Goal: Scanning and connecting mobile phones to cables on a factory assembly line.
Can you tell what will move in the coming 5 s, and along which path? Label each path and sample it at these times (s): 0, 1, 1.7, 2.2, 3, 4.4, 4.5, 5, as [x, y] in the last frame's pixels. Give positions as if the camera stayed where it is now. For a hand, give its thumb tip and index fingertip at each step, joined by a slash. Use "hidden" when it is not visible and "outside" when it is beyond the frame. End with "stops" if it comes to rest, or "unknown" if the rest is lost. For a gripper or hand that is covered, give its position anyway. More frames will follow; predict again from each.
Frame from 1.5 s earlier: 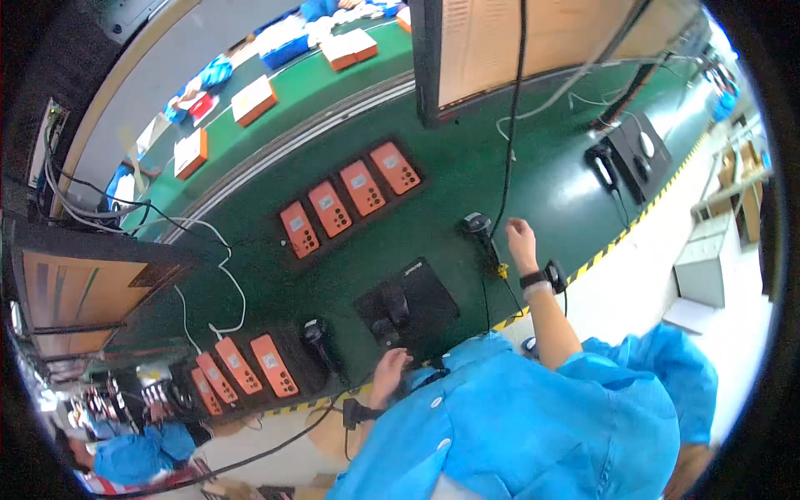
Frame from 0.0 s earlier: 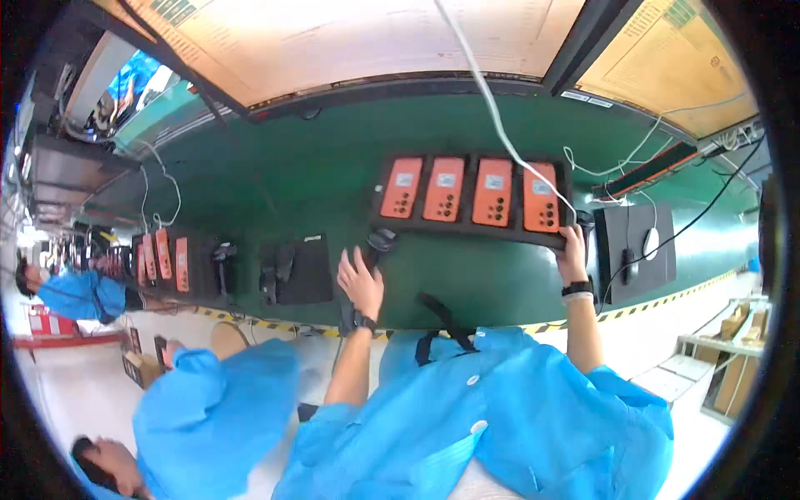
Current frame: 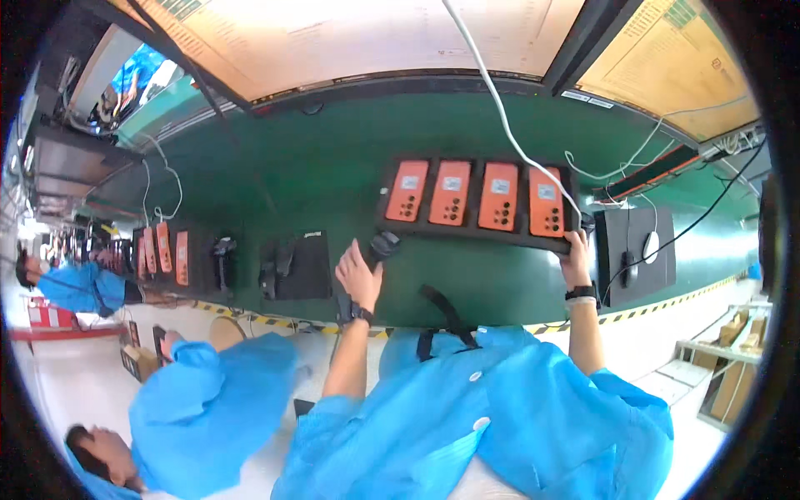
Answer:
black phone tray: [476, 200] [459, 255] stops
orange phone: [408, 191] [391, 259] stops
orange phone: [450, 192] [436, 259] stops
orange phone: [499, 196] [480, 247] stops
orange phone: [546, 201] [524, 248] [524, 248] [524, 248] [529, 252] [530, 251] [528, 240] [528, 238]
black barcode scanner: [588, 226] [562, 241] [542, 259] [570, 232] [575, 236] stops
black barcode scanner with yellow tape: [382, 245] [382, 245] [382, 245] [382, 245] [382, 245] [382, 245] [382, 245] [353, 239]
white charging cable: [588, 175] [588, 175] [588, 175] [588, 175] [530, 208] [520, 202] [537, 174] [537, 174]
white charging cable: [528, 160] [528, 160] [528, 160] [528, 160] [528, 160] [528, 160] [430, 184] [398, 193]
left hand: [378, 267]/[362, 248] [519, 247]/[515, 217] [520, 247]/[512, 207] [509, 267]/[498, 250] [522, 250]/[520, 239] [504, 242]/[499, 230] [466, 239]/[461, 229] [364, 250]/[356, 250]
right hand: [564, 229]/[565, 224] [558, 261]/[560, 260] [536, 283]/[537, 285] [559, 245]/[580, 233] [546, 218]/[545, 216] [532, 226]/[536, 215] [527, 212]/[534, 201] [421, 247]/[427, 229]

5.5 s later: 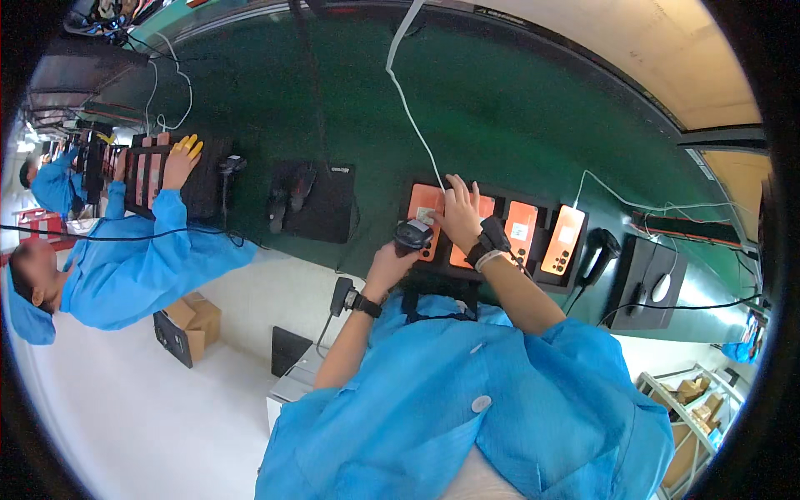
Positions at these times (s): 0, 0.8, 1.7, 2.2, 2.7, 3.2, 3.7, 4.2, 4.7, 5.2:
orange phone: [425, 215] [425, 215] [425, 215] [434, 238] [445, 236] [444, 245] [440, 250] [436, 255] [426, 256] [436, 227]
black barcode scanner with yellow tape: [412, 235] [408, 232] [398, 188] stops
white charging cable: [425, 145] [421, 141] [487, 137] [459, 132] [447, 144] [436, 168] [447, 180] [431, 191] [419, 194] [443, 126]
left hand: [420, 252]/[410, 252] [420, 246]/[412, 253] [408, 205]/[386, 198] [460, 214]/[453, 208] [461, 239]/[449, 227] [454, 251]/[440, 240] [449, 255]/[427, 244] [446, 260]/[434, 246] [425, 276]/[405, 258] [293, 363]/[294, 357]
right hand: [433, 215]/[444, 193] [439, 210]/[447, 191] [444, 233]/[458, 222] [474, 247]/[468, 227] [456, 230]/[456, 226] [450, 243]/[449, 236] [448, 247]/[443, 238] [439, 253]/[436, 247] [431, 258]/[427, 242] [390, 439]/[376, 426]

